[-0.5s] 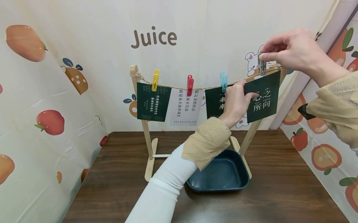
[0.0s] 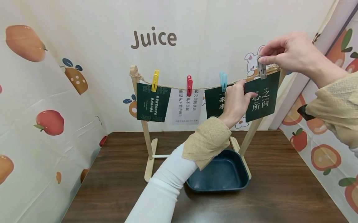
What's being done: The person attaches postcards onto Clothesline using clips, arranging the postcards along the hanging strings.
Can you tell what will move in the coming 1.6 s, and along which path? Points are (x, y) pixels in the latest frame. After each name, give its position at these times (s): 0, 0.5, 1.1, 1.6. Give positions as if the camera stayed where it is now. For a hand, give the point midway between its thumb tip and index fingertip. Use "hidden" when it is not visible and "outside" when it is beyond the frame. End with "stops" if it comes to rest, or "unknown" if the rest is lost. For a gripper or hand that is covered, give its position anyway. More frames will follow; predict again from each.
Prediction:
right hand: (264, 57) (263, 59) (262, 62) (262, 64)

